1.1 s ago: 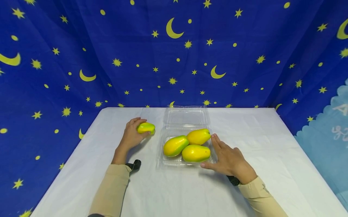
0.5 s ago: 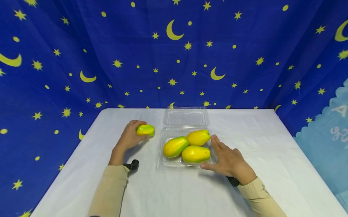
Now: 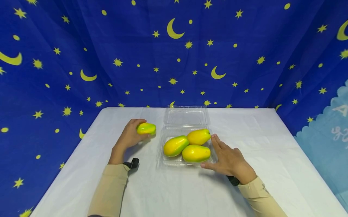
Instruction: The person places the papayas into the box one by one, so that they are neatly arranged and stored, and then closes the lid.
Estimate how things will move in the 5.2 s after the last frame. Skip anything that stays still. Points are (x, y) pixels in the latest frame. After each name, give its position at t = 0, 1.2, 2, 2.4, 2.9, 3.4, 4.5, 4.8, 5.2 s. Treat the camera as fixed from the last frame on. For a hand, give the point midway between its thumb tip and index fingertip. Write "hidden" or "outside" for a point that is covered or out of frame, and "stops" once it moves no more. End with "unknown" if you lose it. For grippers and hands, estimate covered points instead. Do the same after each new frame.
yellow-green papaya: (146, 129) (156, 122) (170, 127) (174, 129) (175, 129) (176, 130) stops
left hand: (146, 128) (157, 121) (171, 126) (174, 127) (175, 127) (175, 128) stops

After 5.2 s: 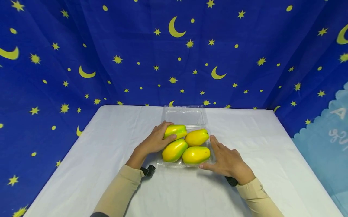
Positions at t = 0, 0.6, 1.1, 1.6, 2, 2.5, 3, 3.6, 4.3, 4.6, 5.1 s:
left hand: (174, 130) (174, 129) (173, 128) (172, 127) (170, 125) (167, 121) (166, 117) (160, 115) stops

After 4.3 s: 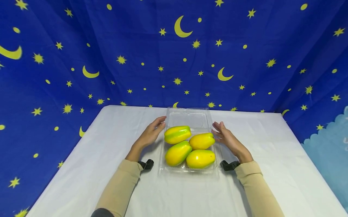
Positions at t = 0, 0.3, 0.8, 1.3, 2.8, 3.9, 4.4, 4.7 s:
clear plastic box with hinged lid: (189, 119) (188, 119) (189, 117) (188, 115) (192, 108) (190, 117) (192, 126) (192, 131)
left hand: (164, 120) (165, 120) (164, 119) (164, 118) (160, 110) (163, 113) (162, 123) (161, 129)
right hand: (217, 122) (215, 122) (215, 121) (210, 123) (208, 124) (216, 124) (221, 131) (222, 136)

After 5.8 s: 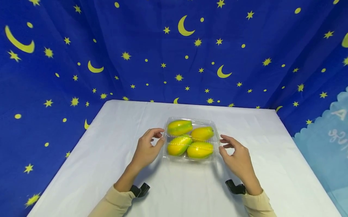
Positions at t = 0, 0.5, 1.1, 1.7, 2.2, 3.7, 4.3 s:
clear plastic box with hinged lid: (191, 133) (191, 134) (191, 137) (191, 138) stops
left hand: (162, 135) (160, 137) (161, 145) (162, 152) (163, 153) (162, 157) (162, 157)
right hand: (220, 141) (218, 145) (214, 156) (214, 163) stops

